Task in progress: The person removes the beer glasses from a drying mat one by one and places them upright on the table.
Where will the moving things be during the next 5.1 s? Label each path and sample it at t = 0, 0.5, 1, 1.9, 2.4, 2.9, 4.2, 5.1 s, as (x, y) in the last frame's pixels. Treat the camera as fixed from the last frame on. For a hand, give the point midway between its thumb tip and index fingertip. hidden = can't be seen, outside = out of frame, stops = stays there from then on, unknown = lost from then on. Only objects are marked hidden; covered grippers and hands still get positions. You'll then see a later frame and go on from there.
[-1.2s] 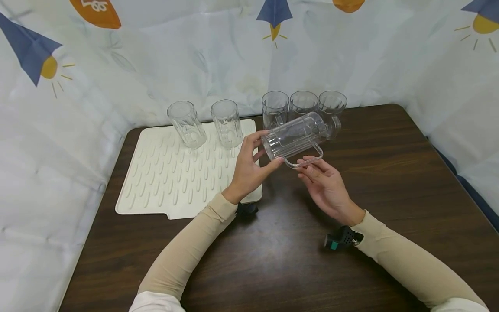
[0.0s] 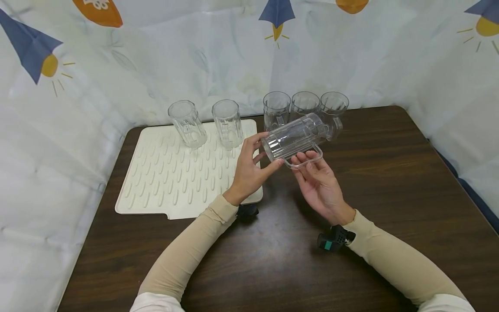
clear glass beer mug: (295, 137) (295, 138) (299, 136) (307, 133) (314, 133) (318, 135) (327, 149) (338, 150)
left hand: (264, 147) (264, 146) (264, 144) (254, 148) (237, 157) (220, 170) (148, 175) (128, 183)
right hand: (298, 158) (301, 158) (304, 159) (317, 153) (322, 150) (316, 159) (321, 179) (331, 177)

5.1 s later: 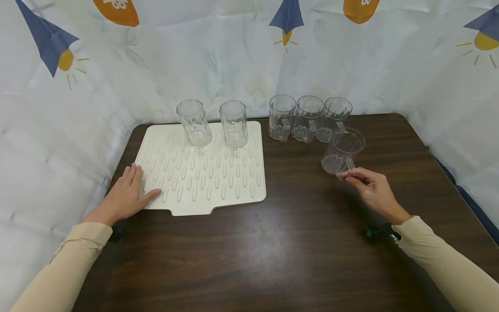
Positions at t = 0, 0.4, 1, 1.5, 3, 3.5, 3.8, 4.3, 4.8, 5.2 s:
right hand: (334, 179) (338, 178) (343, 176) (346, 174) (351, 139) (300, 141) (270, 140) (231, 136) (208, 140) (196, 142)

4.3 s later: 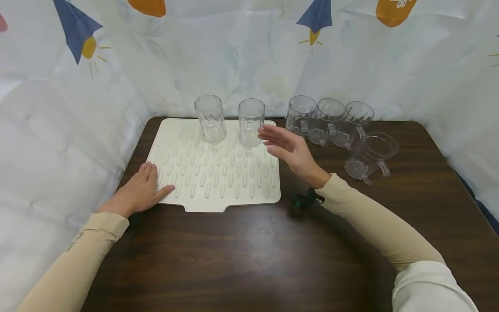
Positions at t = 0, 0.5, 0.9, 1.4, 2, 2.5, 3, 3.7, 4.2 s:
right hand: (253, 135) (227, 137) (214, 139) (207, 135) (199, 136) (196, 138) (191, 138) stops

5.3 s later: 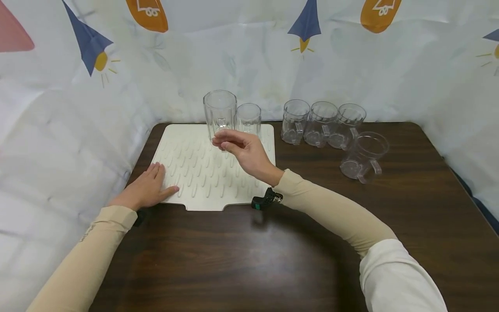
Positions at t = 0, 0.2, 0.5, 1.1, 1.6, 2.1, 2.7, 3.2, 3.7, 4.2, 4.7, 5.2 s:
clear glass beer mug: (221, 118) (228, 117) (237, 120) (253, 122) (269, 126) (273, 127) (287, 127) (291, 132) (290, 139) (292, 144) (293, 146) (294, 149)
left hand: (156, 178) (157, 174) (162, 169) (180, 157) (195, 153) (207, 150) (225, 146) (233, 147) (242, 150) (251, 155) (259, 157) (262, 160)
right hand: (205, 139) (211, 140) (221, 143) (240, 150) (255, 155) (267, 157) (283, 154) (292, 156) (291, 165) (291, 173) (289, 178) (289, 181)

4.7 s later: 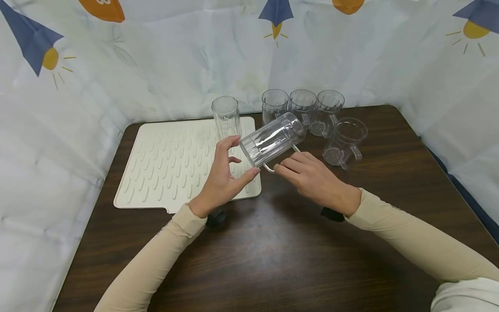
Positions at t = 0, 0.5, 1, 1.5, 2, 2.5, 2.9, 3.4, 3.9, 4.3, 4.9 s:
right hand: (271, 172) (271, 175) (271, 176) (266, 175) (277, 161) (291, 156) (291, 159) (282, 164) (280, 165) (283, 163) (283, 159)

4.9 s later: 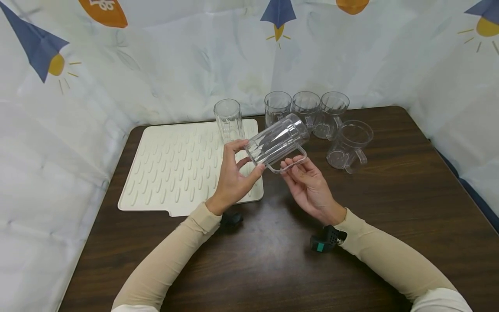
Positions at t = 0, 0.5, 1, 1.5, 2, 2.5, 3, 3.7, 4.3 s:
clear glass beer mug: (278, 140) (278, 137) (278, 134) (279, 130) (282, 126) (285, 126) (287, 127) (291, 135) (294, 141)
left hand: (244, 153) (244, 150) (240, 148) (229, 146) (211, 147) (187, 152) (169, 159) (141, 172) (137, 186)
right hand: (284, 163) (287, 160) (289, 158) (294, 151) (294, 149) (287, 153) (285, 155) (289, 160) (291, 167)

